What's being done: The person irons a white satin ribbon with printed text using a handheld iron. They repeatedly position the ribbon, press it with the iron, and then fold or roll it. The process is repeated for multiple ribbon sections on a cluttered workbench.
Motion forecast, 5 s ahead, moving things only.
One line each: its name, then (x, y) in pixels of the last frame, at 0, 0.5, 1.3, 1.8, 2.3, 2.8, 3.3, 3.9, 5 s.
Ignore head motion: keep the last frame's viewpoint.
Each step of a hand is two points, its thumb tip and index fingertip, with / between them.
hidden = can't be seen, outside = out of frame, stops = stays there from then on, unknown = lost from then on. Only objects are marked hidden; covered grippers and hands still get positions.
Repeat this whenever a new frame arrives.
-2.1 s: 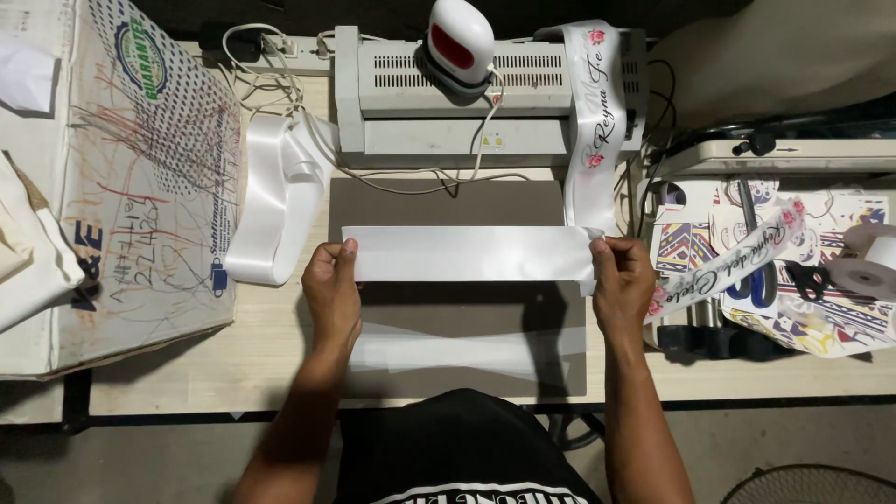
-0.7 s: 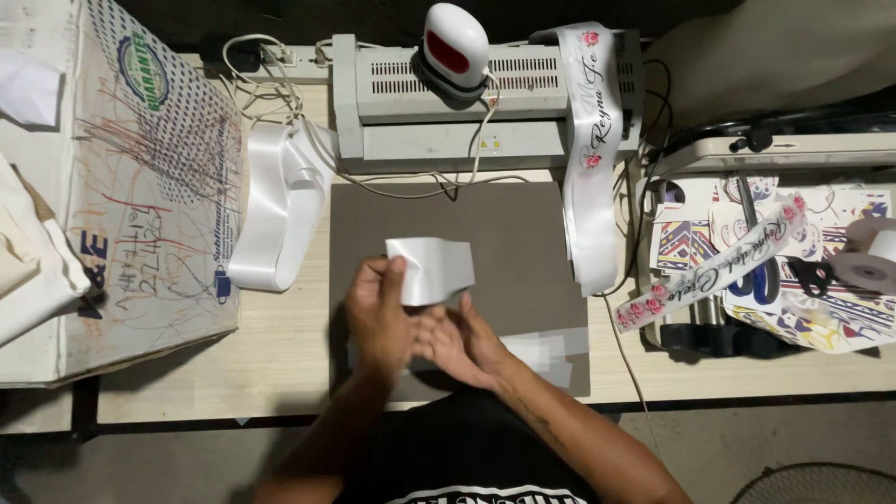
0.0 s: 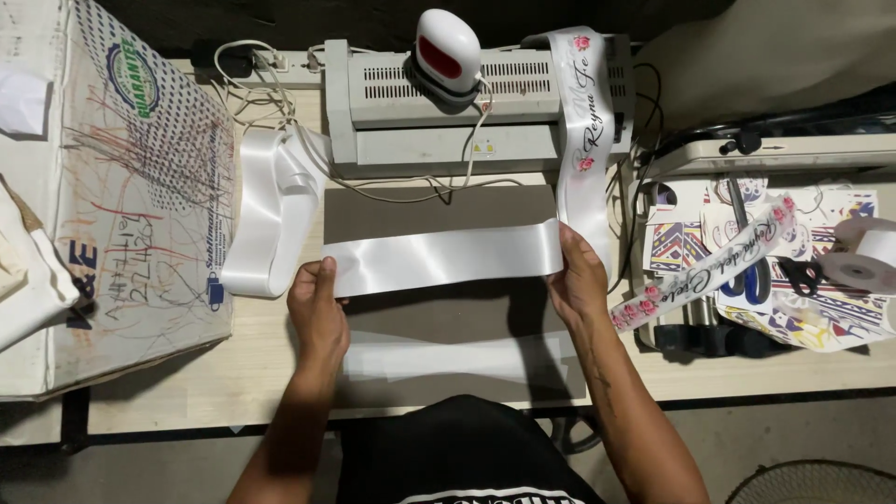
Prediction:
white satin ribbon strip: (442, 259) (447, 292) (426, 262) (442, 258) (449, 263) (473, 295) (471, 289) (472, 294) (499, 287)
left hand: (327, 262)/(334, 270) (421, 301)/(423, 304) (305, 254)/(309, 261) (324, 257)/(328, 268) (353, 257)/(340, 257) (477, 290)/(476, 281) (461, 287)/(455, 284) (457, 279)/(455, 274) (415, 321)/(408, 312)
right hand: (571, 230)/(556, 222) (471, 293)/(479, 236) (546, 247)/(546, 253) (569, 234)/(566, 238) (564, 238)/(560, 239) (485, 288)/(493, 282) (486, 296)/(495, 294) (502, 301)/(508, 298) (654, 219)/(640, 198)

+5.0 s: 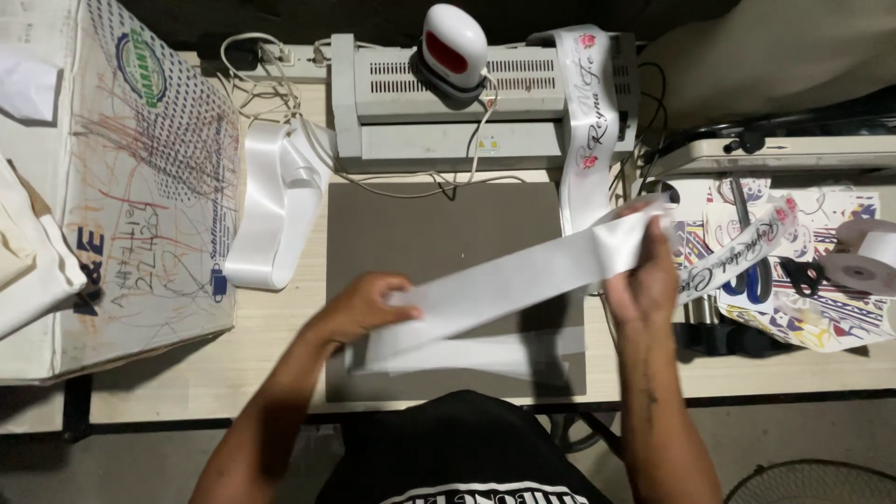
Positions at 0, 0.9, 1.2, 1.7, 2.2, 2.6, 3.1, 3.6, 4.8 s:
white satin ribbon strip: (504, 284) (466, 281) (460, 284) (458, 288) (457, 290) stops
left hand: (420, 316)/(413, 308) (285, 283)/(282, 282) (283, 283)/(274, 284) (284, 289)/(273, 287) (288, 290)/(273, 287) (281, 299)/(253, 285) (399, 337)/(377, 299) (390, 332)/(372, 296) (393, 327)/(379, 296)
right hand: (660, 220)/(646, 199) (639, 270)/(641, 267) (621, 292)/(630, 292) (618, 289)/(636, 282) (611, 289)/(632, 280) (623, 284)/(642, 264) (505, 323)/(514, 290) (505, 327)/(521, 293) (715, 265)/(742, 252)

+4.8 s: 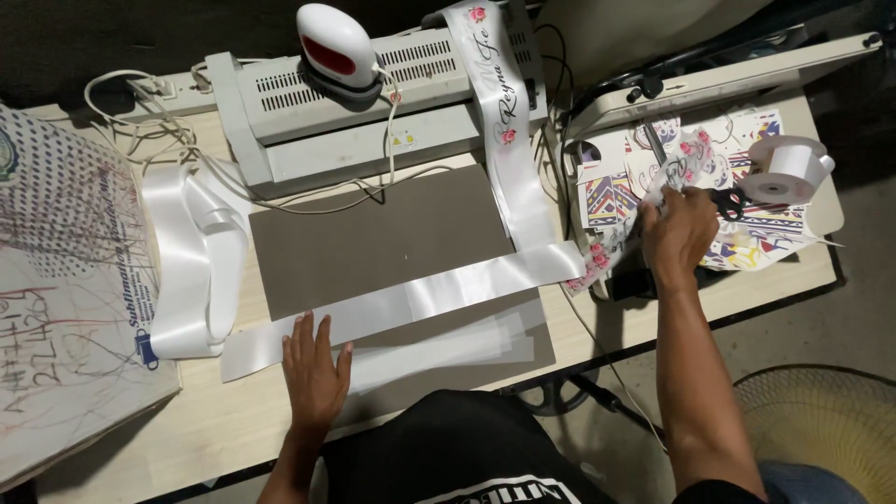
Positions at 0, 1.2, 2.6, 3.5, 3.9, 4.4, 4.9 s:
"Reyna del Cielo" transfer film: (651, 203) (374, 314) (387, 300) stops
left hand: (348, 345)/(325, 318) (292, 310)/(306, 301) (314, 322)/(304, 331) stops
right hand: (646, 207)/(668, 189) (481, 311)/(473, 296) (478, 273)/(493, 277) (478, 271)/(494, 277) (479, 271)/(496, 277) stops

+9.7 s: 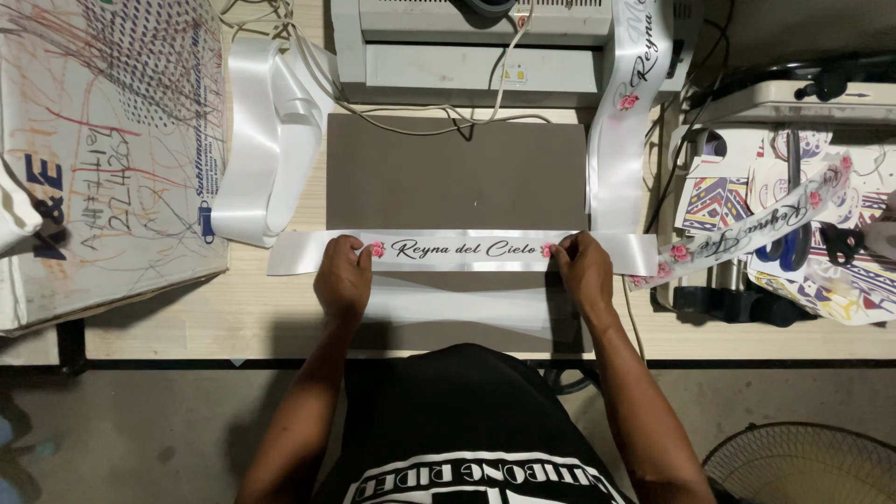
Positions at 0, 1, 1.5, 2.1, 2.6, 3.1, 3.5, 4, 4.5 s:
"Reyna del Cielo" transfer film: (462, 249) (461, 248) (447, 249) (437, 247) stops
white and red mini iron: outside outside (476, 10) (467, 32) (490, 227) (460, 245) (460, 245) (466, 246) (467, 233)
left hand: (372, 250)/(358, 248) (375, 250)/(365, 248) (380, 256)/(369, 253) (394, 264)/(386, 257) (412, 282)/(411, 257) (400, 276)/(402, 253) (399, 277)/(401, 255) (396, 276)/(401, 258) (371, 273)/(365, 247)
right hand: (553, 247)/(567, 251) (555, 221)/(566, 222) unknown

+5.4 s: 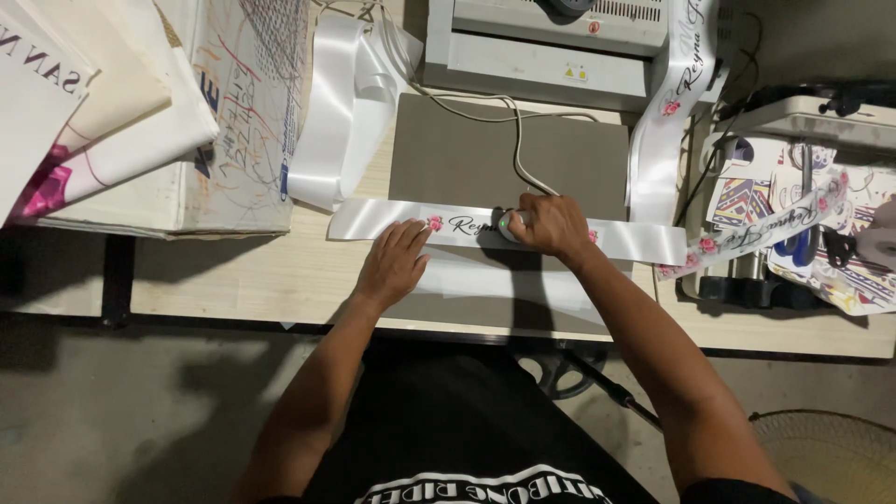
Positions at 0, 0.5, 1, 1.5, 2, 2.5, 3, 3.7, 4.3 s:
white and red mini iron: (524, 225) (523, 225) (540, 203) (483, 227) (480, 225) (477, 225) (469, 225) (459, 227) (451, 225)
right hand: (515, 215)/(528, 216) (516, 214)/(529, 213) (539, 189)/(550, 188) (474, 216)/(490, 215) (473, 212)/(489, 217) (470, 209)/(485, 216) (458, 210)/(475, 215) (452, 211)/(470, 218) (441, 208)/(458, 216)

